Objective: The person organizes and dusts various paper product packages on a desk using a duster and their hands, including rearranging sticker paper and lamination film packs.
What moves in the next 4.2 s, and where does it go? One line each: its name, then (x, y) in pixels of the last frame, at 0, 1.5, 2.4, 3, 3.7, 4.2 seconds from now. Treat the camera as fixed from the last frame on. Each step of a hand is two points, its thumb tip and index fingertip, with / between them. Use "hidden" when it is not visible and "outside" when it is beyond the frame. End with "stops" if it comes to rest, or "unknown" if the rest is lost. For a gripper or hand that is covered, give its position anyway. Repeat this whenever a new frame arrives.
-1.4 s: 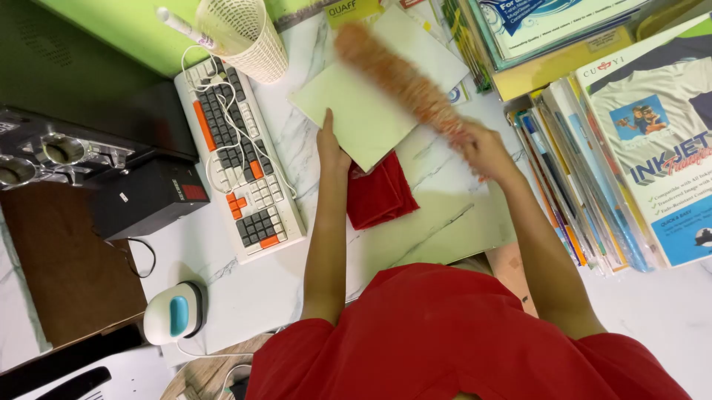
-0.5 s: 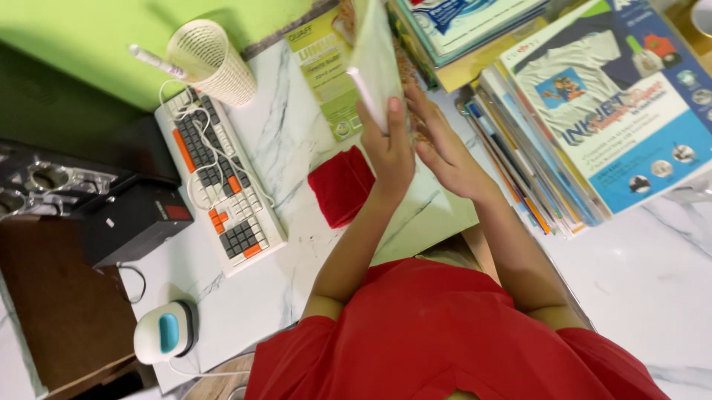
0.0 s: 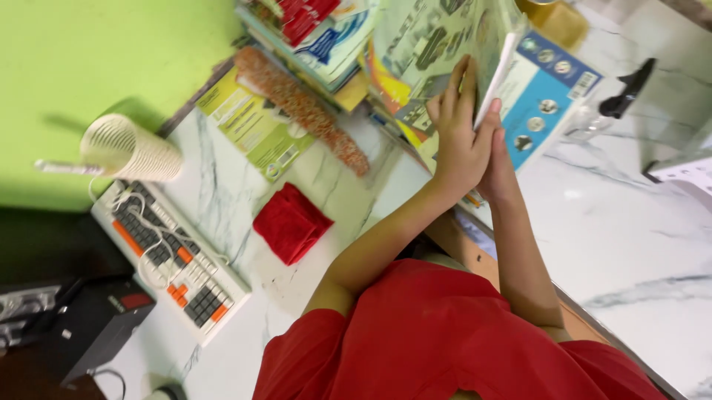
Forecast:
orange and white fluffy duster: (303, 109) (303, 109) (297, 97) (261, 106) (303, 88) (295, 95)
matte inkjet paper pack: (439, 61) (469, 90) (491, 68) stops
green vinyl inkjet sticker pack: (256, 122) (256, 122) (256, 122) (256, 122) (241, 99) (252, 105)
left hand: (497, 108)/(470, 70) (531, 182)/(537, 157) (311, 163)/(310, 155) (232, 163)/(234, 160) (265, 140)/(239, 118) (272, 128)/(269, 113)
right hand: (505, 133)/(480, 96) (570, 137)/(602, 114) (334, 164)/(323, 130) (300, 136)/(293, 125) (334, 135)/(327, 115) (325, 144)/(313, 116)

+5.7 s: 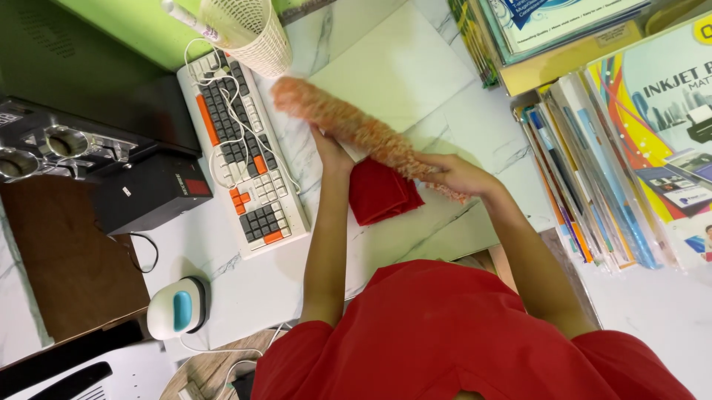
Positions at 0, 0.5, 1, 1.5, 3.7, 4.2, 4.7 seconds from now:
orange and white fluffy duster: (362, 131) (454, 55) (468, 73) stops
green vinyl inkjet sticker pack: (384, 78) (368, 77) (451, 54) outside outside outside (701, 156)
left hand: (311, 121)/(337, 106) (343, 104)/(342, 92) (455, 158)/(452, 118) (660, 271)/(710, 223) (695, 161)/(630, 135) (706, 158)/(638, 131) outside/(655, 169)
right hand: (425, 177)/(414, 153) (473, 129)/(484, 103) (438, 172)/(488, 100) outside unknown

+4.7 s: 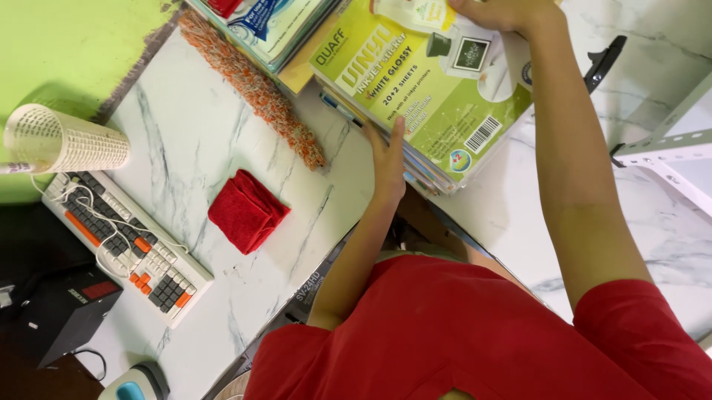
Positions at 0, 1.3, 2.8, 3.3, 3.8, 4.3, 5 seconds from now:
orange and white fluffy duster: (254, 89) (259, 106) (206, 159) (231, 189) (248, 231) (279, 164) (213, 277)
green vinyl inkjet sticker pack: (428, 72) (414, 112) stops
folded red cloth: (247, 211) (247, 211) (188, 262) (178, 282) (179, 311) (202, 283) (137, 343)
left hand: (399, 119)/(374, 108) (310, 183)/(288, 164) (143, 302)/(128, 304) (142, 328)/(123, 332) (151, 352)/(130, 361) (185, 317)/(163, 321) (137, 374)/(103, 380)
right hand: (456, 3)/(461, 19) (294, 182)/(293, 144) (224, 183)/(213, 178) (269, 189)/(254, 190) (277, 221)/(267, 221) (303, 201)/(297, 192) (240, 276)/(231, 270)

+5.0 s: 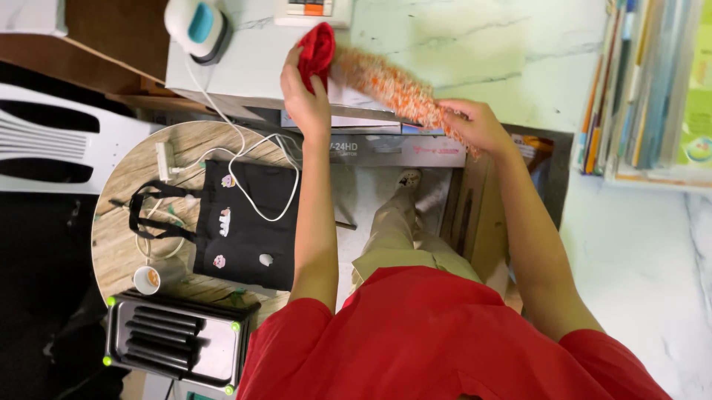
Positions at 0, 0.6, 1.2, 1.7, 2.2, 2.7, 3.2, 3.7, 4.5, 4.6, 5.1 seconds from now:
orange and white fluffy duster: (395, 87) (312, 74) (315, 75) (322, 106) stops
green vinyl inkjet sticker pack: (690, 83) (690, 83) (690, 83) (690, 83) (690, 83) (690, 83) outside outside outside outside outside
folded red cloth: (315, 56) (253, 37) (268, 35) (298, 71) stops
thick stack of paper packs: (651, 94) (651, 94) (651, 94) (651, 94) (651, 94) (711, 212) outside outside outside outside outside
left hand: (311, 78)/(300, 50) (259, 57)/(242, 29) (317, 23)/outside (469, 63)/(476, 47) (612, 140)/(610, 124) (641, 110)/(625, 92) (639, 121)/(619, 93) (654, 80)/(650, 80) (676, 82)/(665, 81) (664, 82)/(653, 82) (649, 81)/(649, 74)
right hand: (443, 116)/(437, 103) (365, 77)/(354, 67) (351, 67)/(342, 52) (468, 78)/(468, 58) outside outside outside/(710, 297) (686, 301)/(679, 289) (661, 291)/(653, 283) (662, 292)/(656, 283) (660, 279)/(660, 276)

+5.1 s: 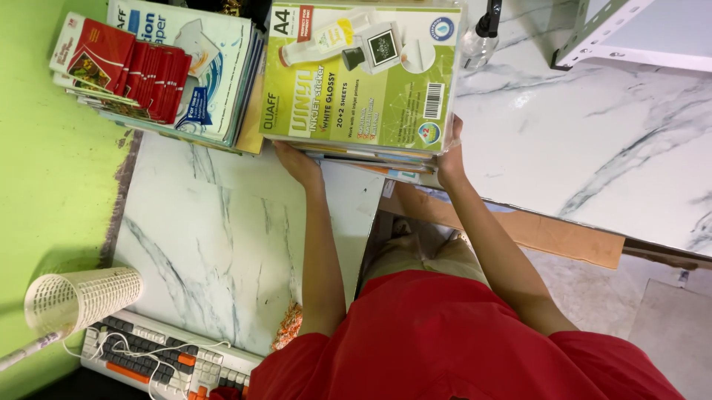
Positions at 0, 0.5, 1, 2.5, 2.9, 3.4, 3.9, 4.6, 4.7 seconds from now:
green vinyl inkjet sticker pack: (360, 78) (369, 77) (372, 80) (394, 81) (385, 82) stops
thick stack of paper packs: (360, 100) (367, 98) (368, 99) (390, 101) stops
left hand: (278, 143)/(278, 132) (289, 135)/(291, 128) (367, 153)/(341, 143) (406, 178)/(416, 169) (413, 166)/(413, 164) (420, 157)/(416, 157) (423, 157)/(414, 160) stops
right hand: (442, 123)/(443, 115) (459, 118)/(456, 115) (482, 64)/(488, 51) (502, 17)/(474, 39) (489, 30)/(469, 49) (494, 29)/(469, 53) (495, 30)/(468, 61) (493, 35)/(470, 67) (493, 34)/(470, 67)

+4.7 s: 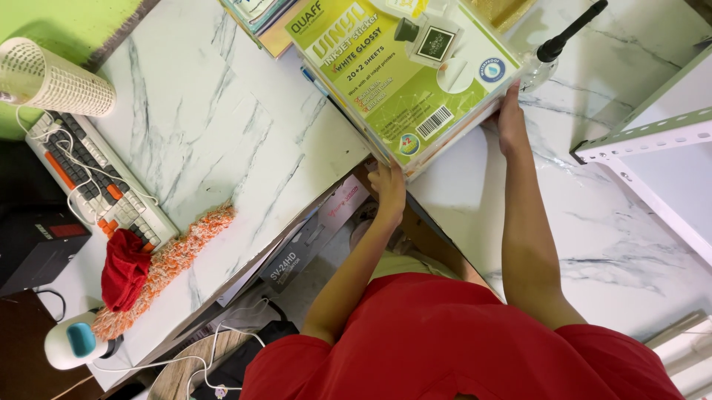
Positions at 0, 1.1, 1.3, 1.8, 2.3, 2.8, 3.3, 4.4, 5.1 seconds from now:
green vinyl inkjet sticker pack: (403, 64) (436, 97) (447, 105) (469, 122) (481, 131) (484, 129) (477, 127) (484, 140) (546, 179)
thick stack of paper packs: (400, 81) (433, 111) (443, 119) (463, 137) (474, 145) (473, 144) (469, 142) (479, 154) (535, 192)
left hand: (391, 155)/(382, 151) (430, 191)/(419, 185) (438, 200)/(427, 193) (462, 224)/(445, 213) (461, 226)/(456, 221) (391, 164)/(401, 164) (395, 167)/(397, 168) (423, 190)/(419, 179) (473, 222)/(457, 214)
right hand: (519, 81)/(485, 98) (555, 114)/(523, 114) (566, 125)/(534, 120) (590, 156)/(568, 148) (576, 172)/(561, 166) (551, 176)/(553, 165) (557, 172)/(556, 164) (583, 184)/(572, 186) (620, 220)/(629, 207)

